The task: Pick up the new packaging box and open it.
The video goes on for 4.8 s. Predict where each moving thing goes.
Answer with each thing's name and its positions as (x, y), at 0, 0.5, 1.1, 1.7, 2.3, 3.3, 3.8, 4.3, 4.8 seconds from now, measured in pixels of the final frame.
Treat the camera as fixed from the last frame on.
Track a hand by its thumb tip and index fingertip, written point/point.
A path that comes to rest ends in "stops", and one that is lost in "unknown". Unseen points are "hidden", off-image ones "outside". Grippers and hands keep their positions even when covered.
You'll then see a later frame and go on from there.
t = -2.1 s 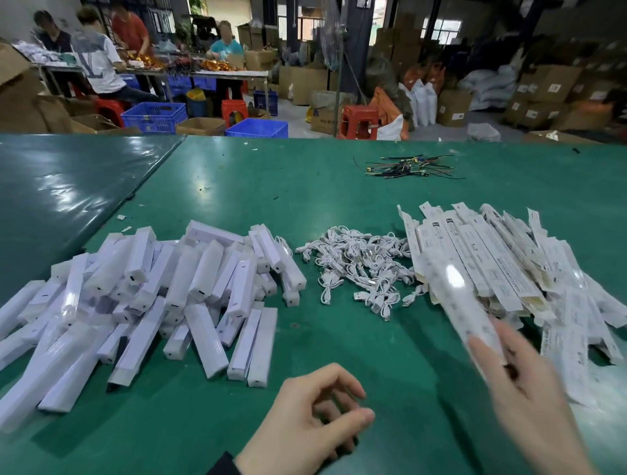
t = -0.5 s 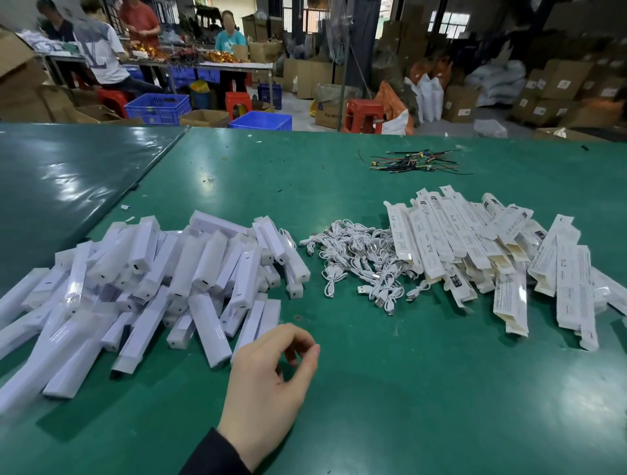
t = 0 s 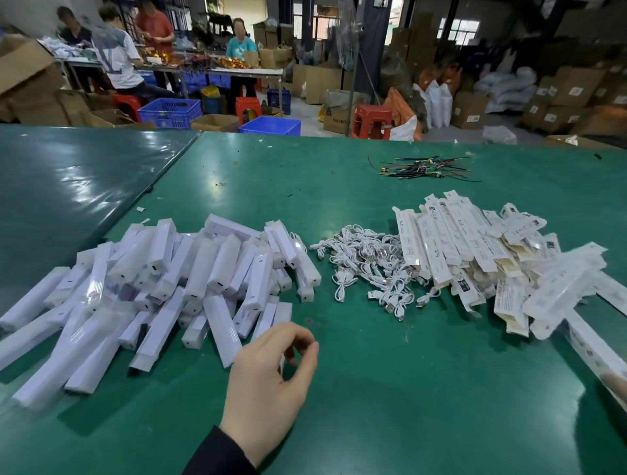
white printed packaging box: (432, 248) (432, 248) (432, 248) (420, 250) (287, 291) (299, 344) (311, 352) (321, 364) (322, 383)

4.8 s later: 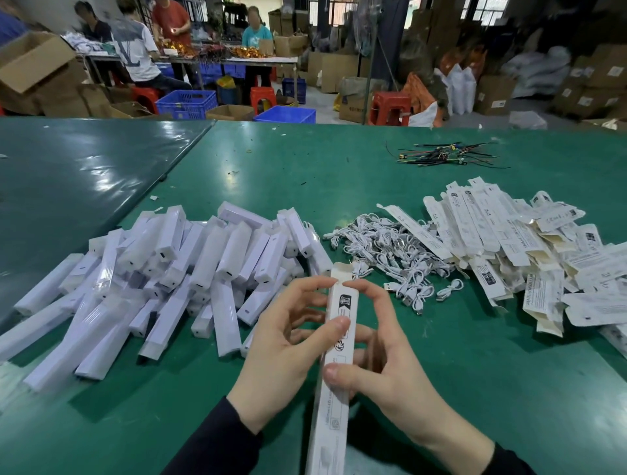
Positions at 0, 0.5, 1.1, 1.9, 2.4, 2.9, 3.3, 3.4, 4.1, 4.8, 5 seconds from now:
white printed packaging box: (334, 377) (341, 386) (338, 397) (336, 402) (335, 402) (327, 405) (309, 400) (315, 401) (312, 401) (307, 410) (306, 412)
left hand: (347, 325)/(342, 288) (338, 322)/(333, 306) (355, 337)/(356, 332) (362, 341)/(329, 322) (358, 341)/(355, 316) (349, 332)/(339, 318) (340, 322)/(340, 326) (341, 318)/(353, 337) (362, 382)/(345, 356) (350, 392)/(356, 358) (345, 394)/(360, 336)
right hand: (324, 375)/(345, 302) (334, 347)/(335, 306) (356, 301)/(332, 311) (350, 315)/(337, 316) (349, 325)/(345, 327) (351, 320)/(337, 318) (342, 335)/(334, 311) (343, 333)/(333, 310) (341, 321)/(330, 313) (346, 334)/(337, 334) (344, 336)/(337, 335)

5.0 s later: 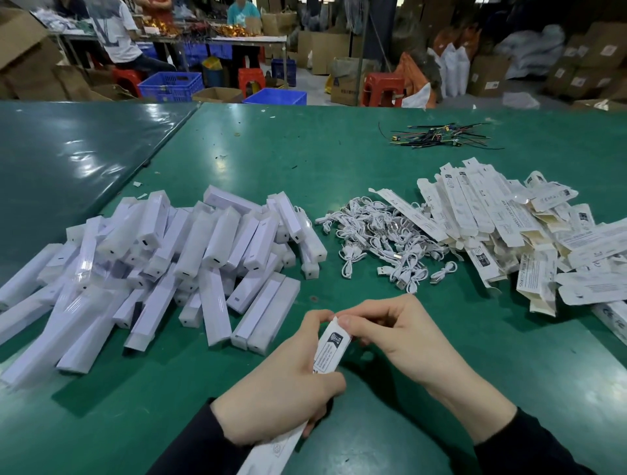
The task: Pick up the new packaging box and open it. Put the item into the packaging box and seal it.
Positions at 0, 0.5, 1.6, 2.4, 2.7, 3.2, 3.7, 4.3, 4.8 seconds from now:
white printed packaging box: (300, 400) (290, 391) (244, 342) (215, 296) (214, 291) (201, 283) (199, 284) (223, 280) (248, 291)
white bar lamp: (274, 315) (274, 315) (274, 315) (274, 315) (285, 300) (339, 299) (336, 310) (358, 288) (355, 313)
left hand: (339, 380)/(354, 321) (338, 366)/(340, 303) (227, 245)/(253, 252) (169, 243)/(180, 249) (173, 242)/(179, 244) (156, 249)/(172, 254) (142, 252)/(166, 253) (180, 265)/(205, 259) (214, 258)/(246, 259)
right hand: (338, 322)/(330, 321) (330, 318)/(311, 312) (350, 296)/(338, 292) (289, 331)/(291, 307) (264, 341)/(275, 308) (366, 296)/(343, 292) (360, 325)/(343, 298) (394, 306)/(382, 276) (396, 315)/(388, 292)

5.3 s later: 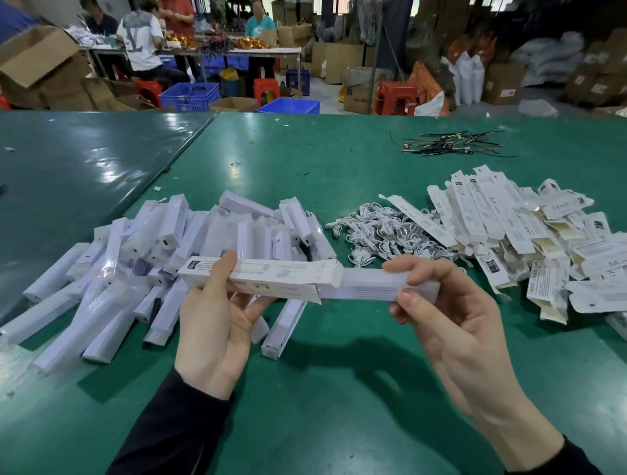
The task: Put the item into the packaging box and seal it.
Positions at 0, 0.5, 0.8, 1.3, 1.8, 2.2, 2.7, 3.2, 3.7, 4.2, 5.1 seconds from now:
white printed packaging box: (261, 277) (288, 294) (289, 293) (307, 299) (347, 279) (360, 360) (358, 367) (356, 381) (355, 388) stops
white bar lamp: (377, 287) (372, 314) (366, 303) hidden hidden hidden hidden hidden hidden hidden hidden
left hand: (233, 250)/(241, 255) (263, 264)/(261, 265) (262, 265)/(264, 269) (280, 265)/(285, 268) (302, 261)/(312, 304) (380, 351)/(376, 280) (390, 357)/(380, 274) (376, 340)/(366, 307) (380, 344)/(378, 309) (383, 353)/(377, 311) (382, 351)/(354, 324)
right hand: (405, 298)/(411, 292) (353, 326)/(365, 293) (355, 324)/(371, 290) (345, 334)/(336, 318) (374, 305)/(357, 289) (383, 296)/(403, 288) (369, 306)/(376, 286) (382, 297)/(380, 304) (378, 287)/(354, 302) (380, 296)/(356, 311) (377, 300)/(350, 298)

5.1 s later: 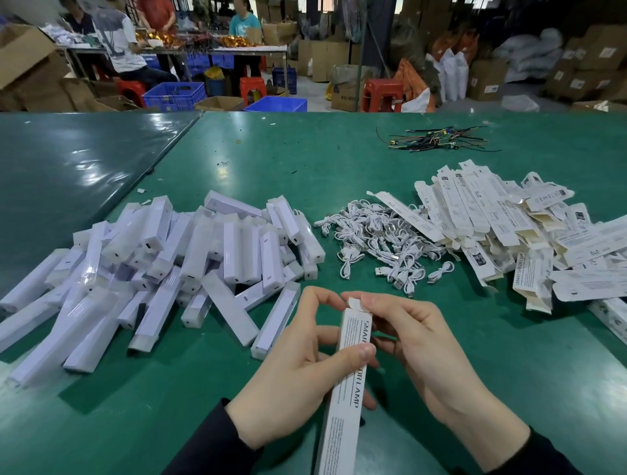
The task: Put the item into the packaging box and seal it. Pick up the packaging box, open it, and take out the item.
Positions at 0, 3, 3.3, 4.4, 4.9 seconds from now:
white printed packaging box: (344, 390) hidden outside stops
white bar lamp: (276, 319) (276, 319) (276, 319) (276, 319) (289, 312)

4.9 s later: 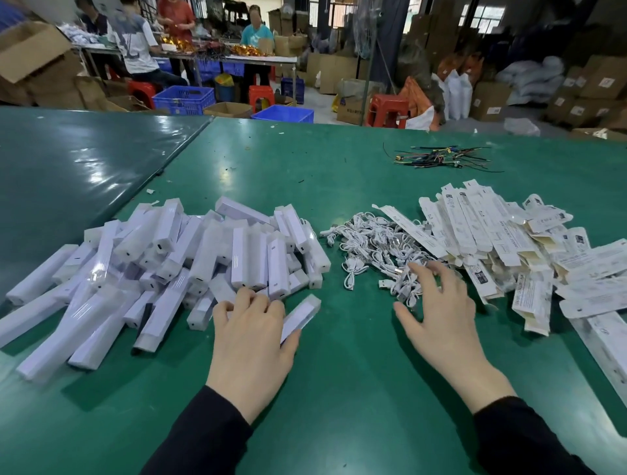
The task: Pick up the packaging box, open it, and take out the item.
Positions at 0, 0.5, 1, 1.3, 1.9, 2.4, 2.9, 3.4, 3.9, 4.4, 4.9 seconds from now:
white bar lamp: (297, 319) (304, 322) (317, 341) (312, 347) stops
white printed packaging box: (495, 229) (495, 229) (497, 236) (476, 232) (272, 303) (296, 328) (316, 348) (322, 344) (355, 299) (427, 297) (427, 297)
left hand: (303, 320)/(285, 322) (309, 325)/(298, 323) (314, 323)/(299, 317) (313, 317)/(303, 316) (296, 283)/(302, 281) (319, 287)/(327, 290) (339, 314)/(332, 297) (337, 315)/(334, 309) (319, 294)/(323, 284) (294, 283)/(299, 280) (291, 285)/(298, 285)
right hand: (398, 301)/(409, 266) (444, 278)/(454, 260) (478, 285)/(502, 291) (525, 237)/(517, 257) (338, 321)/(326, 370) (310, 372)/(286, 372) (311, 395)/(292, 388) (304, 400)/(295, 402) (335, 339)/(335, 328) unknown

